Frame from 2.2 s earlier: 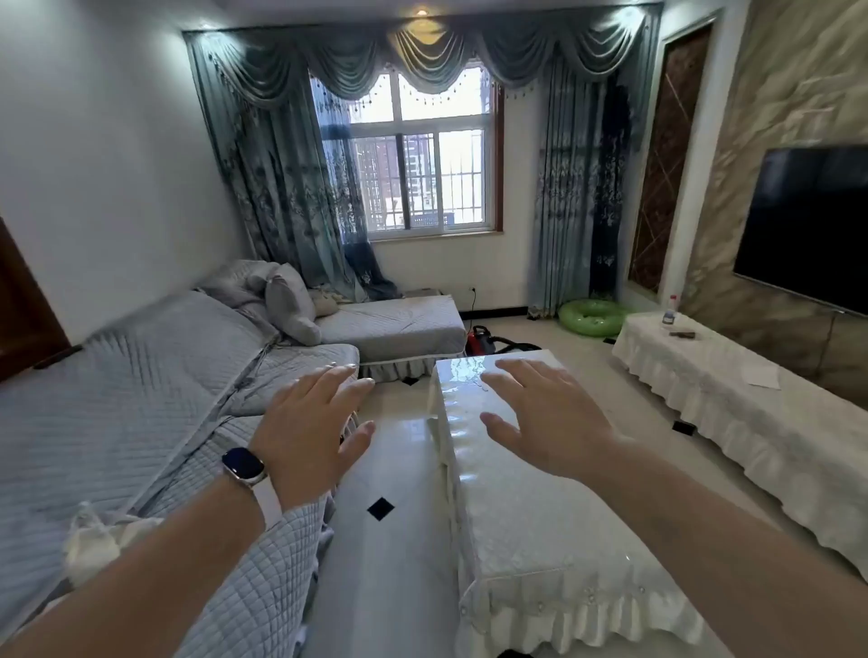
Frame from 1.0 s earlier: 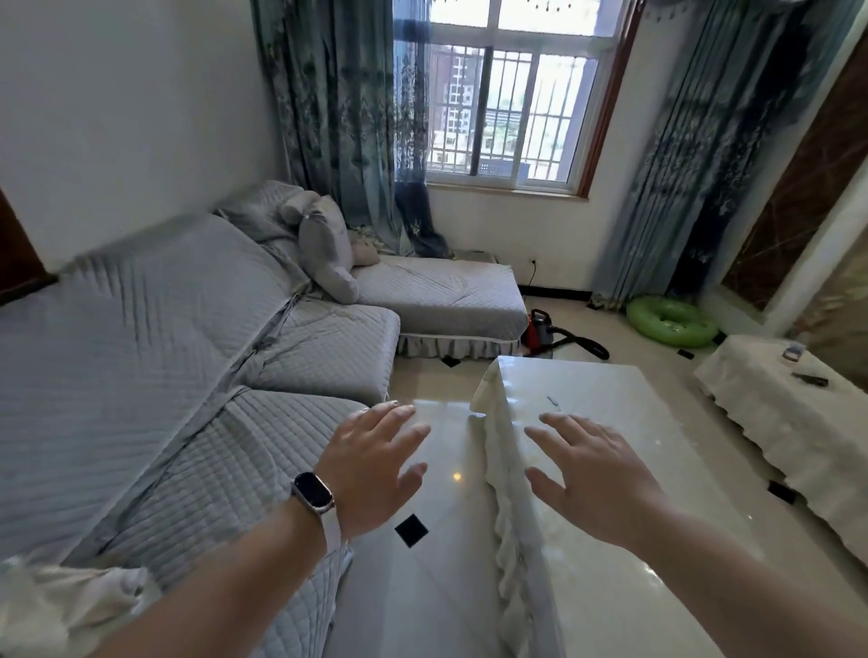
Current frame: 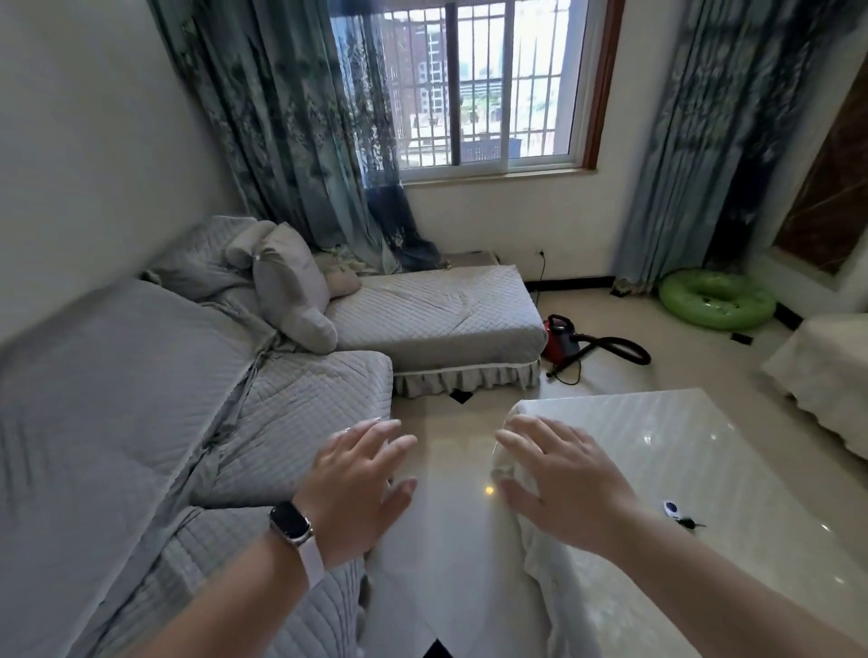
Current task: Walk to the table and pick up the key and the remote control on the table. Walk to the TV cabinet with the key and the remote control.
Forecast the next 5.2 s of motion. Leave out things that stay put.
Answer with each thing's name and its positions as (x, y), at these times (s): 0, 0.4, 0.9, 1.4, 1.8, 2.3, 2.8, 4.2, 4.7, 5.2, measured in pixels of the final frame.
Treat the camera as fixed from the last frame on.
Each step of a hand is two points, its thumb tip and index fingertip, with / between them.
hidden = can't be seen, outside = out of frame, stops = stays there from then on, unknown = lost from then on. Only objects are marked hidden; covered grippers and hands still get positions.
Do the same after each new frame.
metal key with white tag: (608, 472) (608, 472) (608, 472) (608, 472) (608, 472) (608, 472) (618, 479) (649, 434) (689, 364) (723, 400)
white and black remote fob with black key: (677, 514) (677, 514) (677, 514) (677, 514) (677, 514) (677, 514) (674, 515) (677, 455) (698, 397) (722, 452)
left hand: (409, 479)/(408, 443) (444, 379)/(449, 357) (486, 329)/(499, 318) (568, 346)/(575, 345) (621, 375)/(628, 376) (632, 446)/(638, 450) (620, 477)/(624, 474) (649, 433)/(649, 435) (691, 368)/(685, 368) (725, 411)/(716, 406)
right hand: (507, 484)/(509, 443) (511, 386)/(521, 370) (552, 357)/(572, 352) (608, 381)/(623, 388) (654, 400)/(667, 414) (672, 462)/(678, 477) (664, 513)/(683, 517) (672, 448)/(669, 456) (687, 389)/(686, 394) (704, 446)/(701, 439)

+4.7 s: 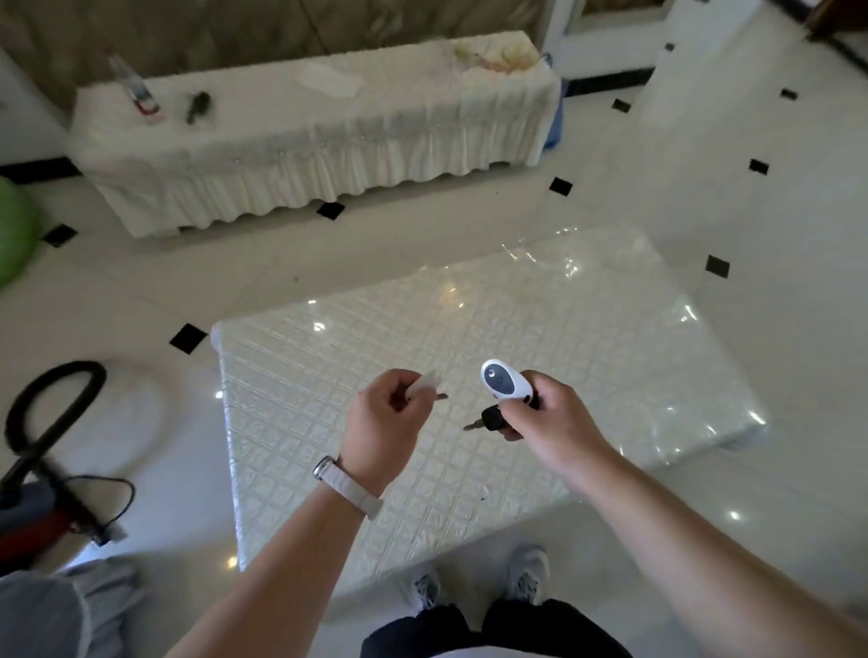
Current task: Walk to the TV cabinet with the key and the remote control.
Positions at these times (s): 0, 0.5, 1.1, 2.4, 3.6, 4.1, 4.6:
metal key with white tag: (426, 387) (709, 393) outside outside outside outside outside
white and black remote fob with black key: (505, 389) (828, 429) outside outside outside outside outside
left hand: (430, 383)/(431, 393) (710, 392)/(712, 406) outside outside outside outside outside
right hand: (508, 408)/(506, 409) (818, 452)/(819, 456) outside outside outside outside outside

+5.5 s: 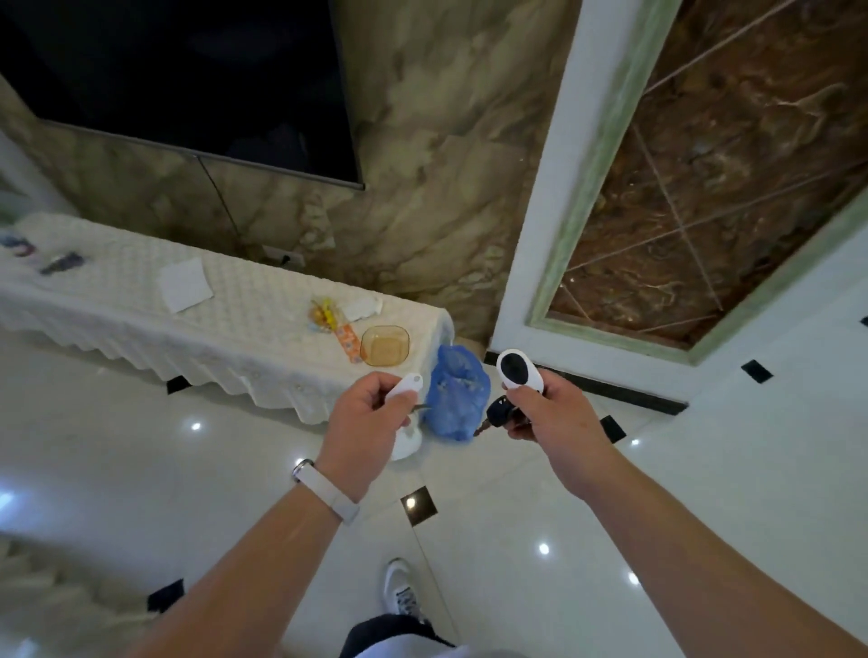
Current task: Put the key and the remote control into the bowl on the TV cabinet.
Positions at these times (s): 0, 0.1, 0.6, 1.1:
metal key with white tag: (407, 389) (377, 349) (326, 264) (352, 254)
white and black remote fob with black key: (515, 379) (481, 337) (404, 258) (400, 251)
left hand: (411, 388)/(414, 395) (382, 342)/(384, 348) (329, 263)/(329, 265) (355, 257)/(355, 258)
right hand: (509, 389)/(501, 386) (474, 346)/(470, 343) (403, 270)/(395, 263) (401, 258)/(402, 262)

